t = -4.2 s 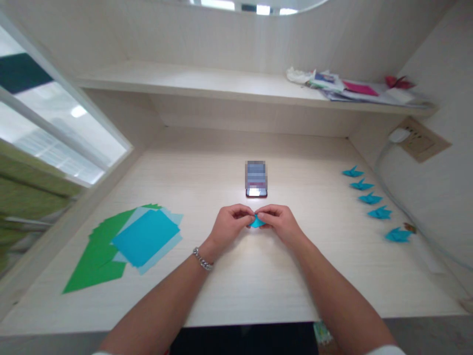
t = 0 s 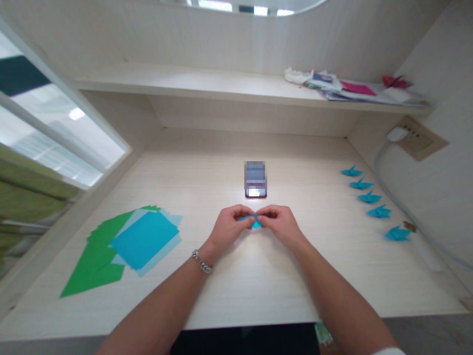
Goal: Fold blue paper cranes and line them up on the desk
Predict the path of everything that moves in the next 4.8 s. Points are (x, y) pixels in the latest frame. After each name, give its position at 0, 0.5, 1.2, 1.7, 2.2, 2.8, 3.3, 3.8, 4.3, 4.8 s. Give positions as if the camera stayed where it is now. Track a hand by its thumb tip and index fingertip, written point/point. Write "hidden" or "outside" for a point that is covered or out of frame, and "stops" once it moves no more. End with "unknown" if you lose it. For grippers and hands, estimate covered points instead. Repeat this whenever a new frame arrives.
partly folded blue paper crane: (256, 222) (257, 224) (256, 223) (254, 224) (255, 224) (253, 219) (254, 224) (257, 210) (256, 212) (256, 216)
left hand: (256, 219)/(256, 217) (255, 219)/(256, 218) (255, 218)/(254, 213) (253, 218)/(252, 214) (253, 219)/(251, 214) (251, 215)/(246, 209) (253, 219)/(250, 212) (253, 209)/(252, 204) (255, 213)/(255, 212) (256, 214)/(256, 211)
right hand: (257, 219)/(255, 216) (258, 215)/(256, 215) (259, 218)/(255, 217) (257, 218)/(256, 222) (259, 219)/(258, 225) (261, 217)/(262, 225) (258, 218)/(259, 220) (262, 209)/(260, 213) (258, 213)/(260, 206) (260, 215)/(258, 211)

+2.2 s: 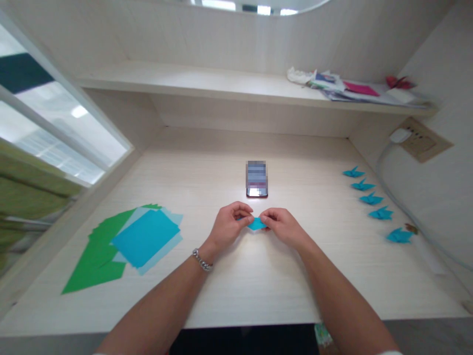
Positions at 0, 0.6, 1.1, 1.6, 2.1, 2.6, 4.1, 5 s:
partly folded blue paper crane: (256, 224) (254, 219) (255, 224) (258, 210) (257, 213) (257, 216) (257, 224) (258, 223)
left hand: (254, 219)/(252, 213) (252, 215)/(247, 209) (254, 219)/(251, 212) (254, 209)/(253, 204) (256, 213)/(256, 212) (257, 214)/(258, 211) (256, 220)/(256, 218) (257, 221)/(257, 219)
right hand: (260, 219)/(259, 225) (262, 217)/(263, 225) (260, 218)/(260, 220) (263, 209)/(261, 213) (260, 213)/(262, 206) (261, 215)/(259, 211) (259, 221)/(256, 218) (258, 219)/(259, 217)

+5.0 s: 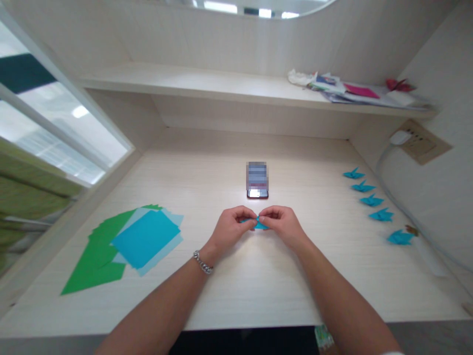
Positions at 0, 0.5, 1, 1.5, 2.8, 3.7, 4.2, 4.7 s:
partly folded blue paper crane: (259, 224) (258, 224) (257, 225) (253, 208) (258, 223) stops
left hand: (257, 222)/(258, 220) (258, 220)/(257, 218) (257, 221)/(253, 215) (248, 208)/(245, 206) (257, 221)/(258, 219) (257, 220)/(257, 216) (257, 219)/(256, 215) (255, 220)/(252, 214)

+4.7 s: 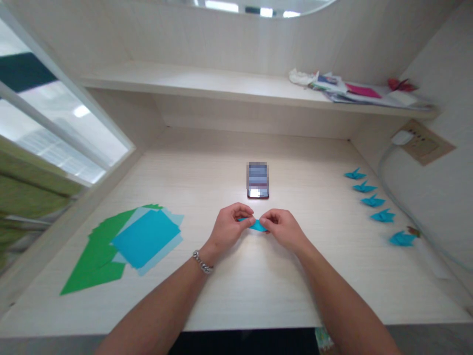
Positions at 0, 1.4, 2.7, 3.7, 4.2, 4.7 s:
partly folded blue paper crane: (257, 226) (256, 208) (257, 209) (258, 207) (258, 205) (262, 206)
right hand: (262, 221)/(260, 225) (262, 212)/(261, 207) (260, 214)/(258, 212) (260, 214)/(256, 213) (259, 214)/(256, 208) (262, 210)/(262, 210)

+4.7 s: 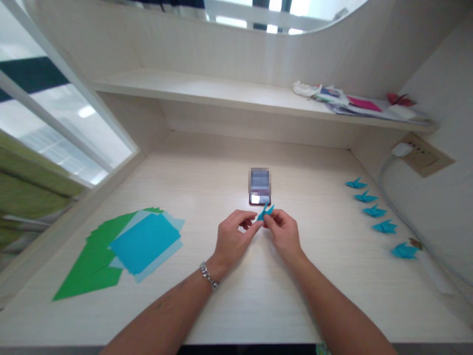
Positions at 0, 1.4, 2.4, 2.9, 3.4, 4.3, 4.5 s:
partly folded blue paper crane: (265, 213) (258, 223) (261, 231) (262, 232) (262, 233) (264, 235) (260, 229)
left hand: (261, 224)/(260, 219) (260, 222)/(259, 215) (265, 229)/(264, 229) (267, 231)/(264, 231) (266, 231)/(264, 232) (268, 234)/(265, 235) (263, 225)/(261, 227)

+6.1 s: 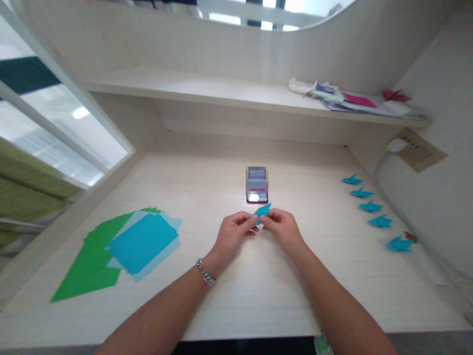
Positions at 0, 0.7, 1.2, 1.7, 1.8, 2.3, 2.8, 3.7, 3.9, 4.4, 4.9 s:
partly folded blue paper crane: (261, 213) (258, 217) (257, 218) (258, 221) (257, 222) (258, 224) (258, 224) (255, 221) (256, 219) stops
left hand: (259, 220)/(259, 223) (259, 222)/(253, 213) (257, 219)/(256, 218) (259, 224)/(257, 220) (259, 224)/(257, 220) (259, 227)/(257, 224) (259, 225)/(257, 222) (257, 221)/(245, 215) (255, 220)/(244, 214) (256, 218)/(253, 213) (256, 219)/(256, 216)
right hand: (261, 217)/(261, 216) (261, 215)/(263, 214) (258, 221)/(261, 216) (260, 222)/(260, 218) (260, 223)/(260, 217) (263, 221)/(261, 221) (260, 225)/(262, 222) (257, 221)/(263, 212) (254, 224)/(260, 214) (258, 219)/(253, 214) (258, 218)/(257, 219)

